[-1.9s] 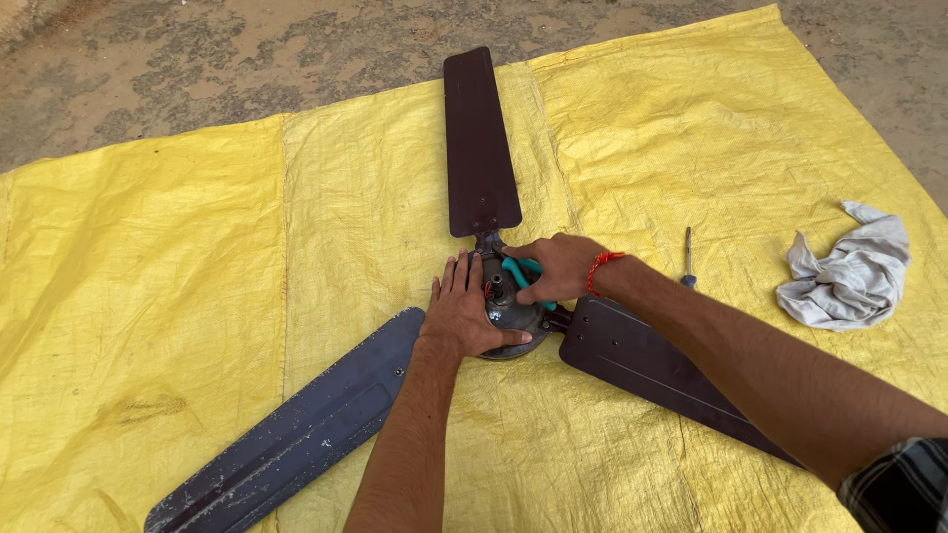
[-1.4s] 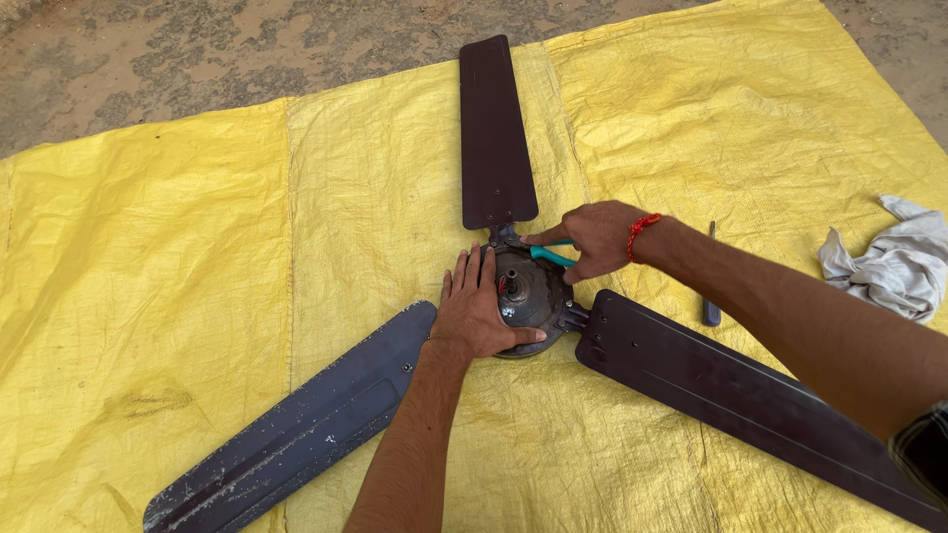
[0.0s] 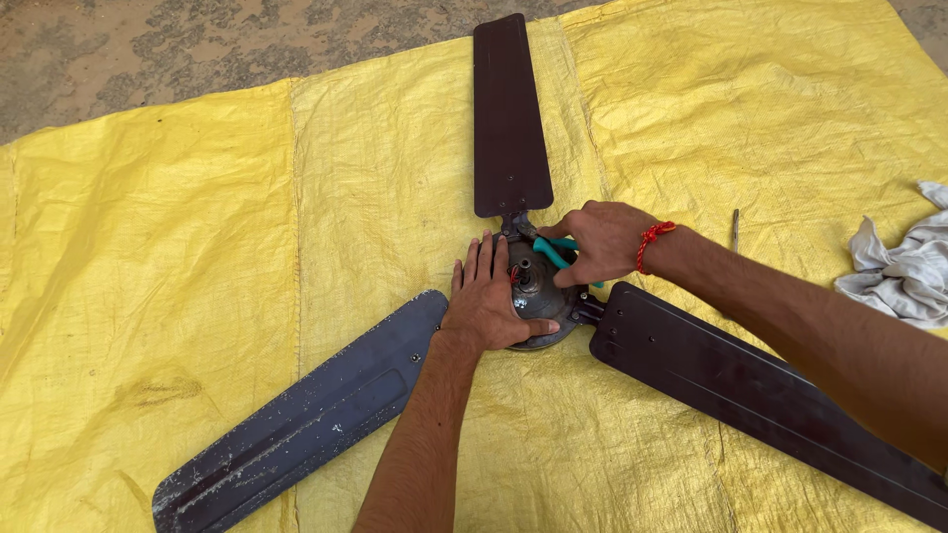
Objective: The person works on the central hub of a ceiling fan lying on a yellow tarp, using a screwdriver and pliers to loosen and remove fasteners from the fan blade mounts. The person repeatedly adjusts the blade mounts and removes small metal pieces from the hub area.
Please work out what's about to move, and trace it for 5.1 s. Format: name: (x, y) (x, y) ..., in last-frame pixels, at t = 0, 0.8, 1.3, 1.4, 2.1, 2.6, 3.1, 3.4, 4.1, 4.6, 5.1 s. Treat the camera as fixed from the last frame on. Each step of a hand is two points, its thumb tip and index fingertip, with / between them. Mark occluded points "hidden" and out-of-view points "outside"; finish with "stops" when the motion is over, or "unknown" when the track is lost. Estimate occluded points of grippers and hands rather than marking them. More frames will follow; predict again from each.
teal-handled pliers: (550, 247) (557, 237) (525, 258) (528, 254) (541, 243) (537, 251) (529, 254) (541, 236) (525, 256) (542, 235) (529, 247)
right hand: (566, 286)/(551, 238) (585, 274)/(548, 228) (528, 292)/(549, 267) (530, 287)/(543, 263) (572, 265)/(535, 228) (555, 279)/(543, 242) (549, 286)/(526, 240) (571, 254)/(532, 225) (543, 293)/(526, 247) (573, 254)/(536, 225) (549, 281)/(540, 242)

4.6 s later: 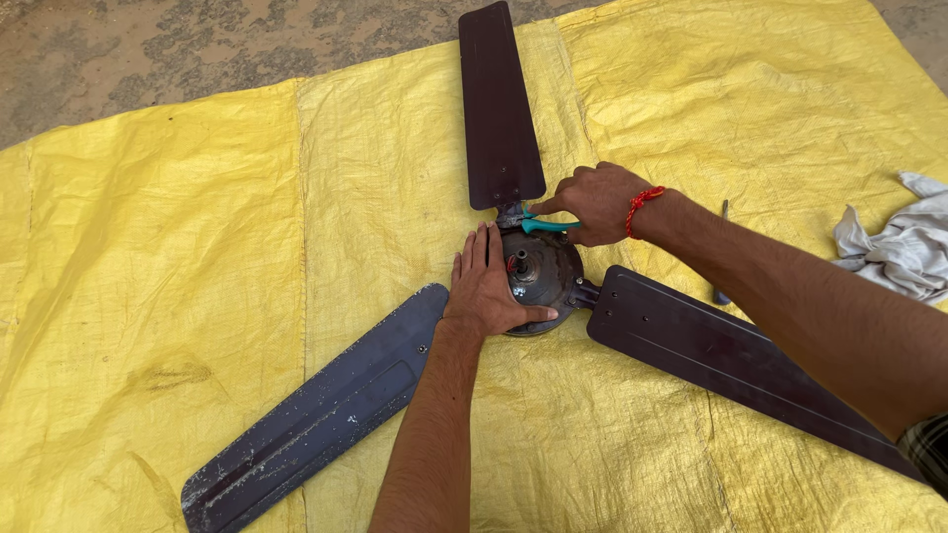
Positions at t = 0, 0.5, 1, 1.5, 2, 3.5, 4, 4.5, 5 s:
teal-handled pliers: (539, 225) (526, 234) (534, 235) (531, 226) (517, 245) (526, 243) (645, 233) stops
blue-handled screwdriver: (723, 255) (723, 255) (723, 255) (723, 255) (723, 255) (723, 255) (723, 255) (725, 195) (519, 211)
right hand: (569, 243)/(533, 215) (545, 269)/(537, 232) (555, 270)/(531, 224) (561, 258)/(535, 217) (529, 274)/(526, 233) (526, 269)/(527, 240) (657, 223)/(694, 202) (716, 219)/(732, 222) (557, 199)/(560, 188)

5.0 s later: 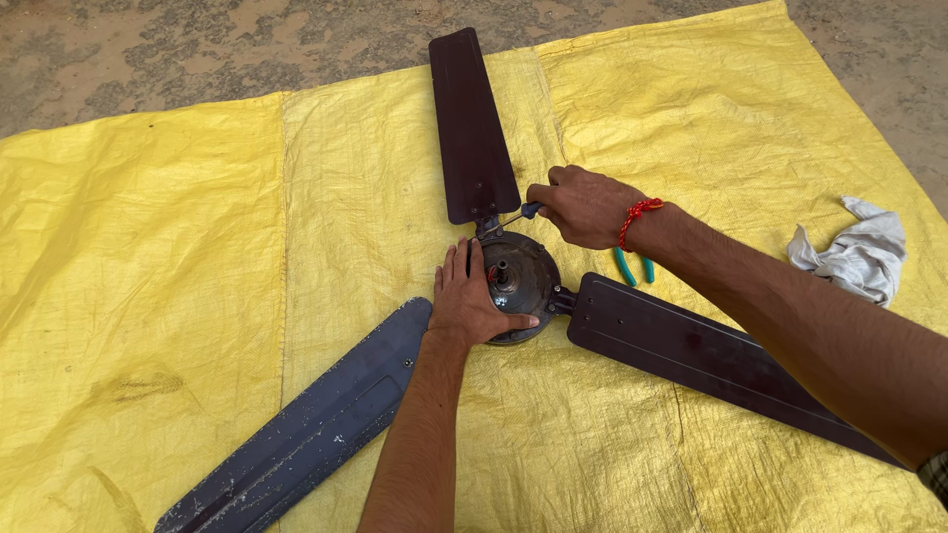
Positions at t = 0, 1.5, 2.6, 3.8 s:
blue-handled screwdriver: (523, 215) (491, 216) hidden (573, 215)
left hand: (539, 331)/(474, 240) (539, 330)/(474, 240) (530, 333)/(484, 245) (510, 273)/(452, 223)
right hand: (540, 215)/(542, 205) (506, 210)/(528, 212) (455, 231)/(462, 223) (561, 224)/(582, 172)

